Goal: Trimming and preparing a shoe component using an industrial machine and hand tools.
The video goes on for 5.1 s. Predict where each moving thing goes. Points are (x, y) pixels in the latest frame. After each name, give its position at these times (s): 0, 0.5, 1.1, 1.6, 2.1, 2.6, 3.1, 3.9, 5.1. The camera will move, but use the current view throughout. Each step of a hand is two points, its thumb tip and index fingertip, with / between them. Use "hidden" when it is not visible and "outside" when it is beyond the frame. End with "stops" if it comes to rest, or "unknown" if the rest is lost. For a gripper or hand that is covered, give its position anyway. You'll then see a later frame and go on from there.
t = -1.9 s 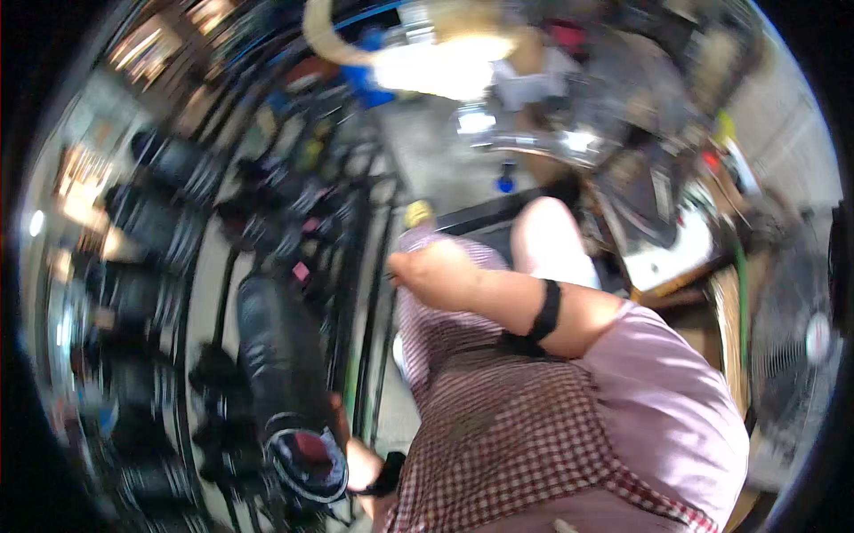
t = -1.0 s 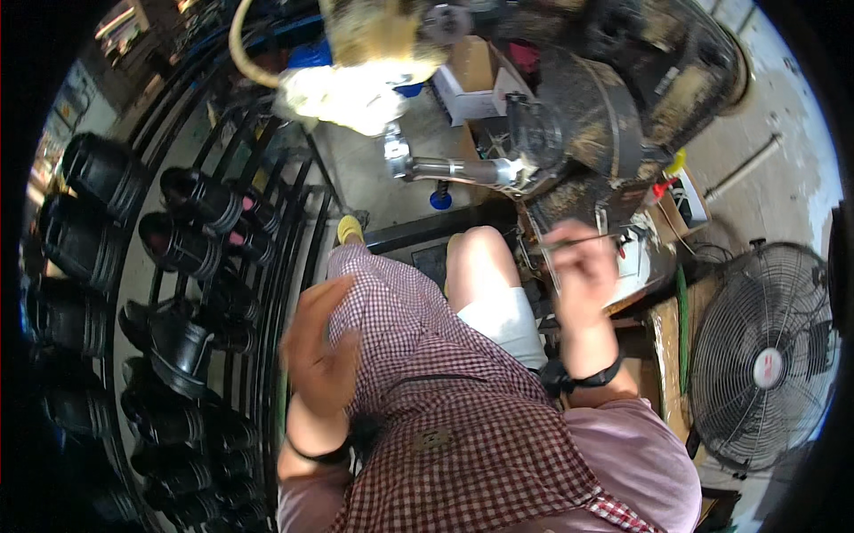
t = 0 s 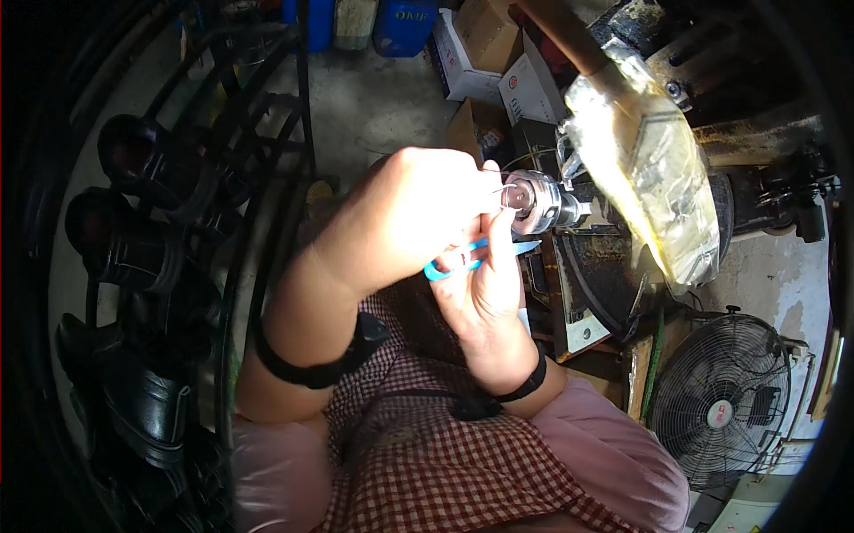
blue-handled thread snips: (478, 256) (490, 255) (597, 354) (610, 332) (606, 314) (626, 257) (621, 246) hidden (649, 340)
long-nosed metal pliers: (496, 191) (459, 207) (447, 318) (629, 308) (674, 285) stops
silver bobbin case: (516, 197) (491, 210) (551, 357) (613, 333) (607, 313) (605, 314) (605, 314) (605, 314) (625, 317)
left hand: (482, 213)/(477, 212) (440, 212)/(458, 203) (505, 354)/(514, 344) (671, 335)/(669, 320) (673, 273)/(694, 268) (551, 333)/(567, 332) (554, 340)/(565, 337) (638, 348)/(646, 348) (655, 329)/(660, 323)
right hand: (505, 206)/(479, 167) (451, 222)/(453, 181) (537, 373)/(560, 333) (604, 333)/(607, 332) (598, 314)/(604, 311) (618, 253)/(613, 246) (618, 243)/(610, 247) (625, 360)/(636, 349) (634, 327)/(646, 317)

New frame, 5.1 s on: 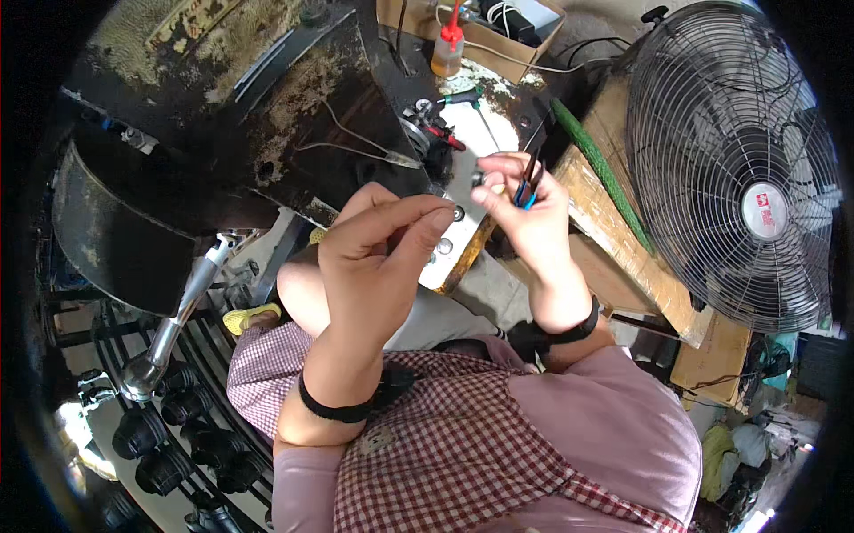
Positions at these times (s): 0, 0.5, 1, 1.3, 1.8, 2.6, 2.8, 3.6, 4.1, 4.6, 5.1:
blue-handled thread snips: (528, 184) (554, 225) (568, 220) (553, 199) (504, 91) (463, 68) (458, 61) (435, 66) (430, 70) (428, 86) (436, 87)
silver bobbin case: (478, 177) (478, 206) (488, 206) (470, 221) (445, 243) stops
empty metal bobbin: hidden hidden hidden (522, 189) (469, 104) (435, 82) (429, 56) hidden hidden (412, 104) (412, 107)
left hand: (438, 221)/(437, 204) (458, 247)/(462, 223) (477, 266)/(487, 254) (490, 204)/(498, 196) (453, 88)/(452, 86) (406, 44)/(398, 42) (400, 72)/(392, 70) (403, 82)/(392, 81) (411, 93)/(395, 89) (519, 172)/(530, 137) (420, 317)/(419, 288)
right hand: (481, 193)/(486, 164) (493, 262)/(486, 190) (508, 226)/(506, 192) (517, 197)/(517, 176) (482, 95)/(474, 91) (440, 72)/(424, 71) (434, 58)/(422, 57) (410, 86)/(409, 83) (406, 82)/(406, 76) (411, 100)/(400, 100) (412, 108)/(424, 109)

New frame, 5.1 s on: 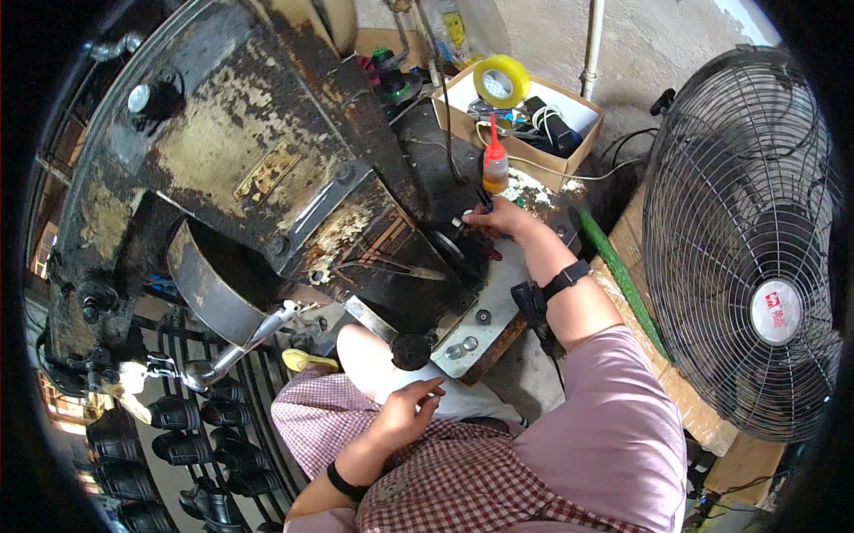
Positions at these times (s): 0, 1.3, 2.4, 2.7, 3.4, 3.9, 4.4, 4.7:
blue-handled thread snips: (484, 201) (494, 379) (574, 349) (480, 394) (280, 421) (239, 463) stops
silver bobbin case: (470, 344) (467, 373) (544, 339) (439, 403) (268, 446) (248, 449) (218, 453) (213, 454)
bobbin wound with black thread: (483, 317) (483, 317) (481, 318) (415, 398) (265, 446) hidden hidden hidden
left hand: (438, 401)/(443, 378) (466, 367)/(469, 357) (483, 326)/(480, 309) (426, 405)/(406, 385) (274, 451)/(262, 436) (254, 447)/(242, 440) (222, 454)/(215, 450) (221, 456)/(211, 454)
right hand: (462, 220)/(473, 221) (482, 379)/(469, 363) (550, 337)/(547, 331) (442, 401)/(443, 391) (275, 440)/(271, 433) (237, 469)/(223, 465) (250, 403)/(250, 401) (224, 449)/(233, 464)

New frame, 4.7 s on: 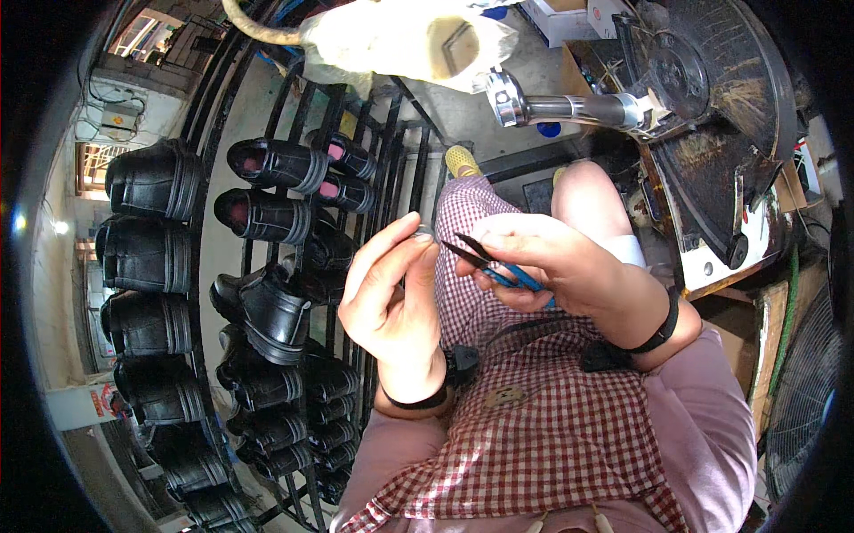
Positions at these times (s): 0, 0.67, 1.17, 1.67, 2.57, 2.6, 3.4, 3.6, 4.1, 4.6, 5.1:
blue-handled thread snips: (496, 266) (554, 219) (617, 198) (620, 197) (628, 202) (628, 202) (639, 209) (641, 216) (627, 272) (622, 257) (616, 241)
silver bobbin case: (424, 236) (476, 238) (565, 195) (569, 196) (574, 207) (574, 207) (573, 214) (572, 202) (563, 202) (569, 217) (537, 215)
left hand: (430, 246)/(419, 234) (472, 240)/(469, 228) (540, 222)/(533, 206) (556, 229)/(548, 212) (547, 232)/(546, 214) (548, 231)/(547, 213) (557, 239)/(552, 205) (539, 248)/(533, 205) (554, 225)/(555, 214) (559, 230)/(539, 198) (525, 227)/(546, 207)
right hand: (488, 237)/(467, 268) (535, 234)/(517, 216) (585, 202)/(557, 165) (591, 191)/(553, 168) (598, 214)/(558, 180) (599, 215)/(559, 181) (578, 240)/(575, 182) (569, 231)/(577, 183) (572, 238)/(580, 198) (570, 240)/(575, 197) (542, 243)/(549, 226)

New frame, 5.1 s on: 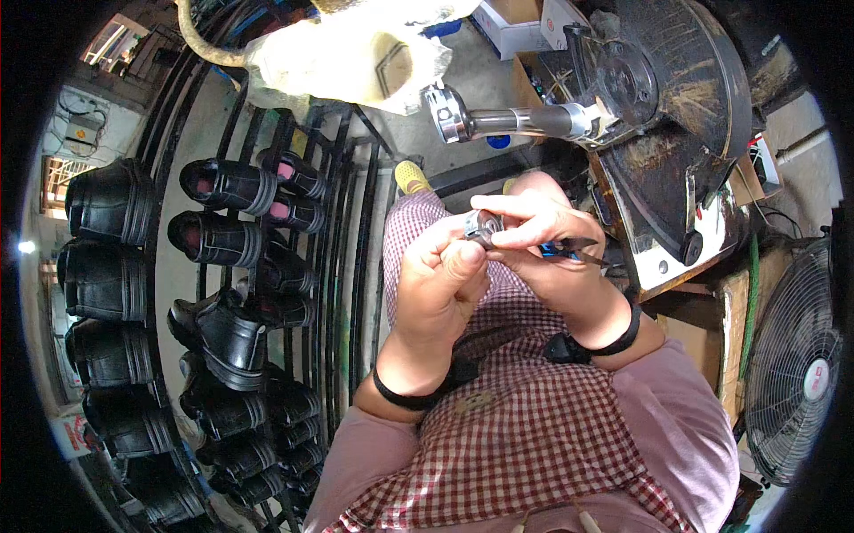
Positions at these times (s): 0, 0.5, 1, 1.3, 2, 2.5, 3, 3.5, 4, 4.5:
blue-handled thread snips: (563, 249) (515, 258) (539, 255) (549, 253) (557, 214) (554, 228) (552, 204) (501, 209) (491, 203) (488, 210)
silver bobbin case: (482, 229) (407, 236) (353, 288) (350, 289) (364, 280) (365, 240) (376, 203) (438, 122) stops
left hand: (469, 242)/(491, 220) (377, 257)/(429, 233) (330, 307)/(367, 262) (332, 306)/(363, 270) (346, 296)/(372, 261) (350, 256)/(377, 222) (369, 219)/(380, 189) (439, 143)/(435, 128) (439, 132)/(442, 128) (430, 118)/(446, 99)
right hand: (488, 257)/(493, 239) (461, 235)/(443, 180) (461, 208)/(435, 178) (512, 238)/(502, 217) (533, 201)/(528, 192) (524, 218)/(538, 233) (501, 173)/(498, 152) (470, 154)/(469, 147) (460, 156)/(455, 142) (463, 153)/(455, 140)

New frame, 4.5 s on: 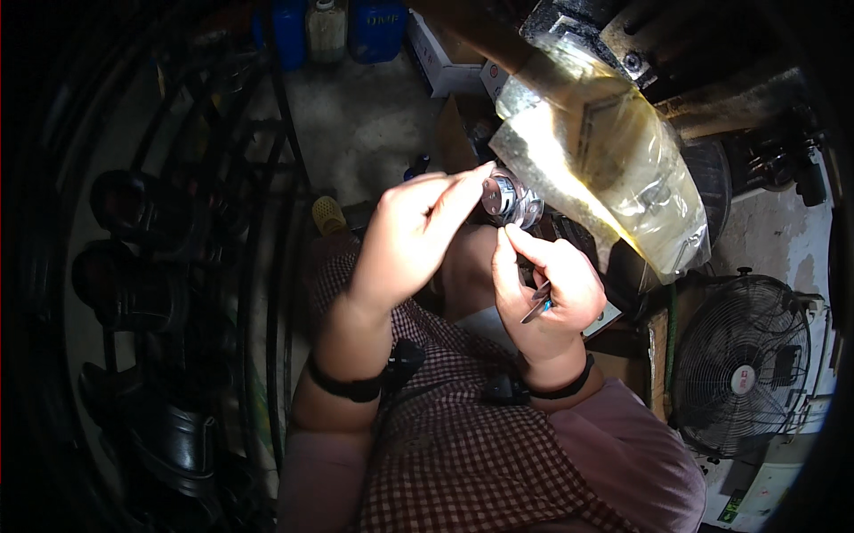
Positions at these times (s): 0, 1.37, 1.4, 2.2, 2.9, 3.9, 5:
blue-handled thread snips: (540, 305) (489, 268) (489, 265) (673, 256) (719, 254) (439, 262) (504, 297)
oil bottle with red nozzle: hidden hidden hidden (662, 220) (696, 243) (319, 285) (453, 304)
left hand: (481, 193)/(496, 173) (376, 279)/(402, 308) (383, 284)/(408, 312) (492, 338)/(493, 330) (468, 354)/(458, 334) (282, 347)/(197, 270) (324, 416)/(292, 398)
right hand: (504, 237)/(513, 228) (498, 244)/(463, 249) (497, 243)/(463, 246) (657, 212)/(662, 216) (714, 251)/(725, 243) (406, 238)/(381, 244) (492, 288)/(488, 282)

